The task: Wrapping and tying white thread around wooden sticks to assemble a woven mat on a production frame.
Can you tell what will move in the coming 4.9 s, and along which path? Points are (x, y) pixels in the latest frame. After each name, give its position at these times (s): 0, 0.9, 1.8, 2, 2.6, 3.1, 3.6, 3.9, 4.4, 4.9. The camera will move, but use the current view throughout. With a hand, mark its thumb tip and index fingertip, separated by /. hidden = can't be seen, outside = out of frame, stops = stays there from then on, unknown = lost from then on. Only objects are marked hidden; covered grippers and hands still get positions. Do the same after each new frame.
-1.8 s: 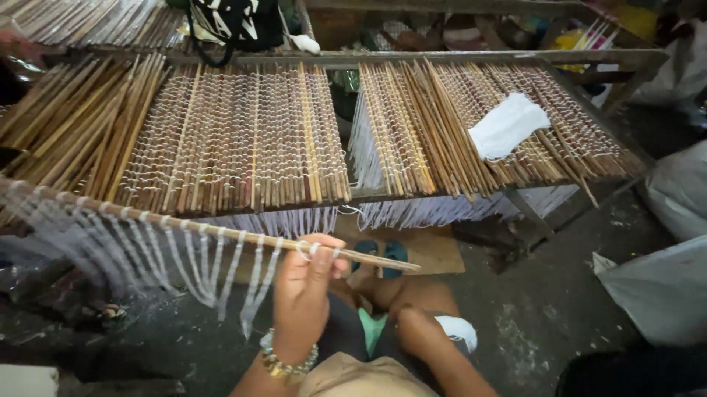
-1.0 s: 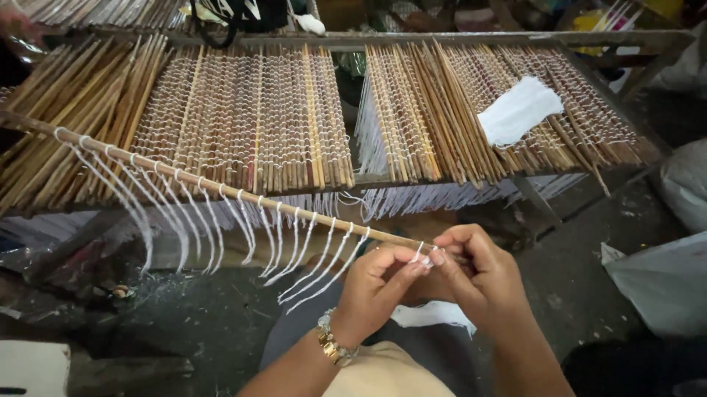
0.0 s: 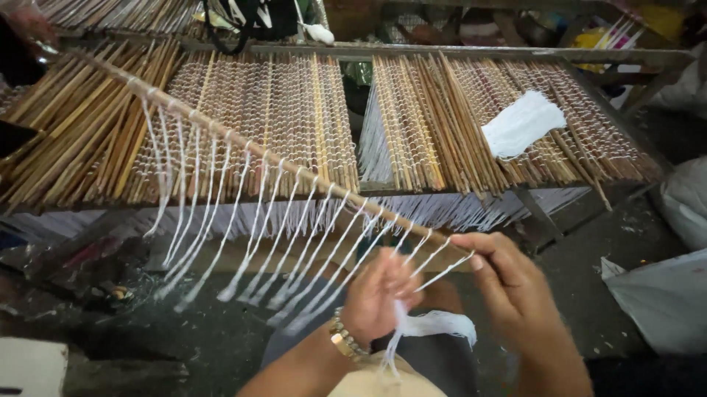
wooden stick with white threads: (271, 158) outside (418, 2) (426, 9) (417, 21) (419, 13) (418, 36) (425, 37) (346, 90) (340, 105)
left hand: (383, 253)/(389, 282) (361, 286)/(371, 291) (363, 290)/(372, 299) stops
right hand: (476, 259)/(458, 242) (574, 25)/(564, 9) (475, 56)/(473, 47) (484, 80)/(485, 67) (470, 98)/(471, 84) (473, 75)/(470, 65) (466, 112)/(470, 102) (468, 117)/(470, 105) (386, 163)/(386, 150) (366, 168)/(364, 162)

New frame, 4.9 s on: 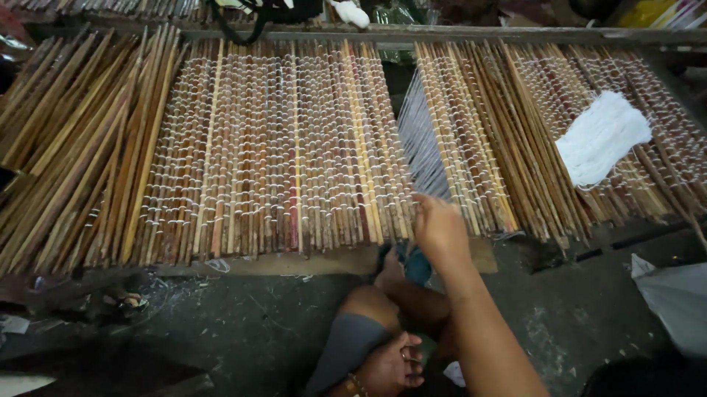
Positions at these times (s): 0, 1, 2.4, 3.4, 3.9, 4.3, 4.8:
wooden stick with white threads: (395, 138) (410, 148) stops
wooden stick with white threads: hidden (514, 134) (645, 380) (439, 335) outside (474, 359) (489, 350)
bundle of white thread: (454, 374) (454, 374) (463, 381) (442, 384) outside outside outside
left hand: (405, 332)/(417, 341) (403, 334)/(413, 342) (441, 375)/(442, 356) (440, 335)/(445, 316) (502, 395)/(507, 389) outside/(525, 388) (476, 357)/(485, 363)
right hand: (420, 209)/(415, 197) (542, 207)/(529, 194) (492, 389)/(483, 383) outside outside outside/(543, 379) (577, 396)/(552, 376)

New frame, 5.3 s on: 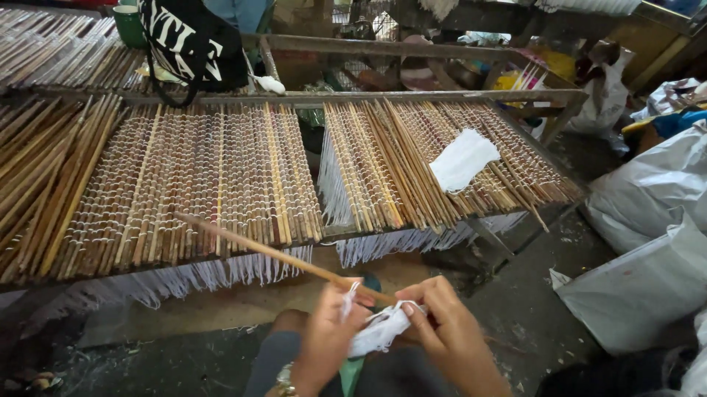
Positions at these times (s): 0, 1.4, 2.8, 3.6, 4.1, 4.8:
wooden stick with white threads: (353, 287) (364, 287) (386, 291) (393, 286) (401, 273) (384, 272)
bundle of white thread: (379, 332) (400, 343) (407, 339) (405, 329) (425, 315) (409, 313)
left hand: (362, 305)/(353, 308) (364, 302)/(373, 307) (351, 293)/(360, 299) (263, 263)/(272, 269) (271, 260)/(277, 274) (383, 297)/(392, 290)
right hand: (408, 306)/(399, 301) (417, 310)/(415, 307) (424, 307)/(424, 301) (424, 304)/(428, 298) (444, 288)/(448, 280) (437, 276)/(425, 273)

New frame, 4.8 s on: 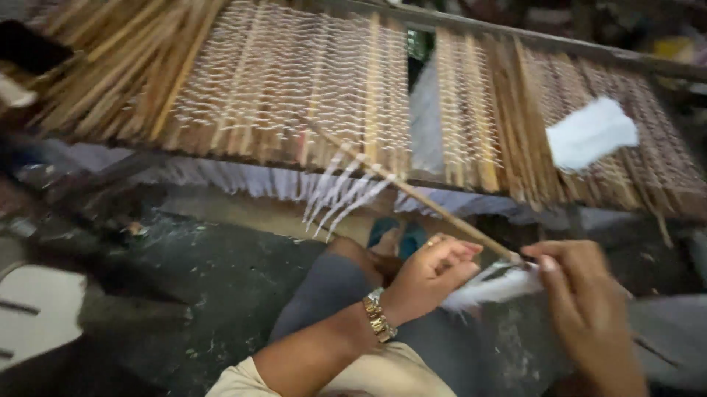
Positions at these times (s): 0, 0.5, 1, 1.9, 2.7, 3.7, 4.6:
wooden stick with white threads: (481, 237) (438, 233) (438, 226) (458, 237) (458, 235) (462, 237) (413, 207)
bundle of white thread: (497, 288) (468, 296) (476, 290) (474, 299) (462, 293) (485, 285) (472, 291)
left hand: (468, 262)/(477, 257) (463, 256)/(474, 272) (465, 265)/(466, 265) (430, 234)/(441, 237) (388, 194)/(395, 207) (466, 256)/(477, 251) (466, 261)/(465, 248)
right hand: (549, 262)/(529, 254) (510, 276)/(503, 280) (512, 276)/(505, 282) (508, 276)/(501, 259) (498, 270)/(492, 253) (509, 274)/(504, 248) (507, 275)/(512, 290)

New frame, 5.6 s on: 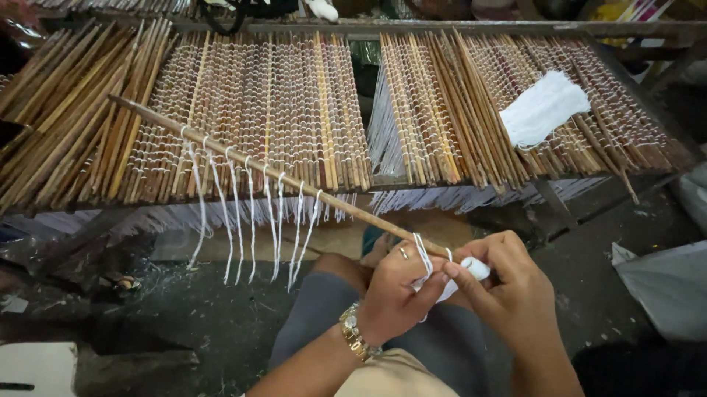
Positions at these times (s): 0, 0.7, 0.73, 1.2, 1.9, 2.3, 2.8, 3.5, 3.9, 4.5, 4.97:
wooden stick with white threads: (342, 205) (373, 211) (372, 211) (384, 217) (396, 210) (426, 173) (360, 207) (328, 201) (338, 199) (345, 200) (361, 194)
bundle of white thread: (458, 277) (435, 284) (434, 284) (430, 283) (438, 274) (482, 263) (443, 279) (449, 279) (440, 288) (440, 280) (450, 287)
left hand: (443, 268)/(444, 280) (370, 224)/(379, 236) (376, 227)/(384, 236) (369, 215)/(370, 223) (343, 205)/(351, 226) (324, 266)/(331, 277) (418, 238)/(433, 229) (441, 272)/(442, 266) (424, 250)/(430, 253) (401, 247)/(416, 245) (385, 231)/(397, 220)
right hand: (452, 264)/(464, 265) (472, 259)/(459, 239) (471, 259)/(458, 239) (457, 256)/(446, 240) (468, 244)/(465, 230) (511, 217)/(510, 200) (482, 261)/(473, 249) (472, 265)/(466, 262) (470, 261)/(465, 264) (472, 261)/(469, 253) (483, 258)/(477, 253)

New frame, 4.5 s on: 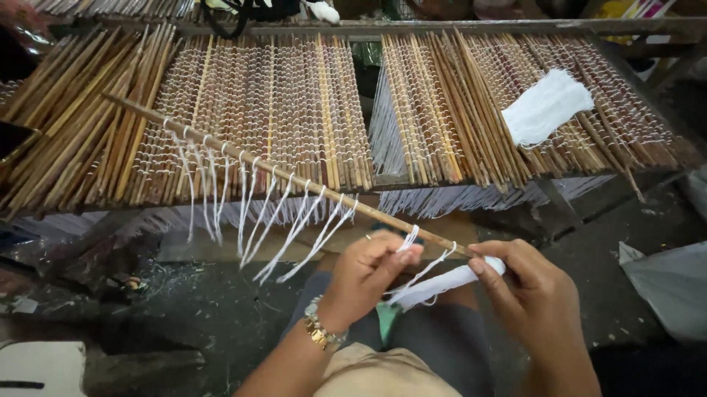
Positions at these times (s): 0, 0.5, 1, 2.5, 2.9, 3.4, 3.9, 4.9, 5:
wooden stick with white threads: (348, 202) (365, 196) (364, 195) (367, 194) (371, 185) (363, 189) (399, 164) (329, 197) (328, 191)
bundle of white thread: (444, 282) (454, 289) (455, 282) (446, 264) (447, 271) (442, 266) (469, 259) (446, 276) (443, 279)
left hand: (404, 249)/(420, 247) (389, 233)/(401, 221) (398, 237)/(404, 236) (372, 214)/(382, 231) (375, 213)/(390, 223) (363, 205)/(368, 230) (335, 248)/(348, 271) (437, 254)/(442, 265) (424, 241)/(430, 257)
right hand: (476, 263)/(473, 255) (488, 260)/(482, 255) (489, 259)/(483, 254) (469, 251)/(468, 241) (482, 244)/(478, 235) (470, 245)/(465, 234) (508, 215)/(507, 207) (468, 258)/(462, 249) (470, 257)/(465, 248)

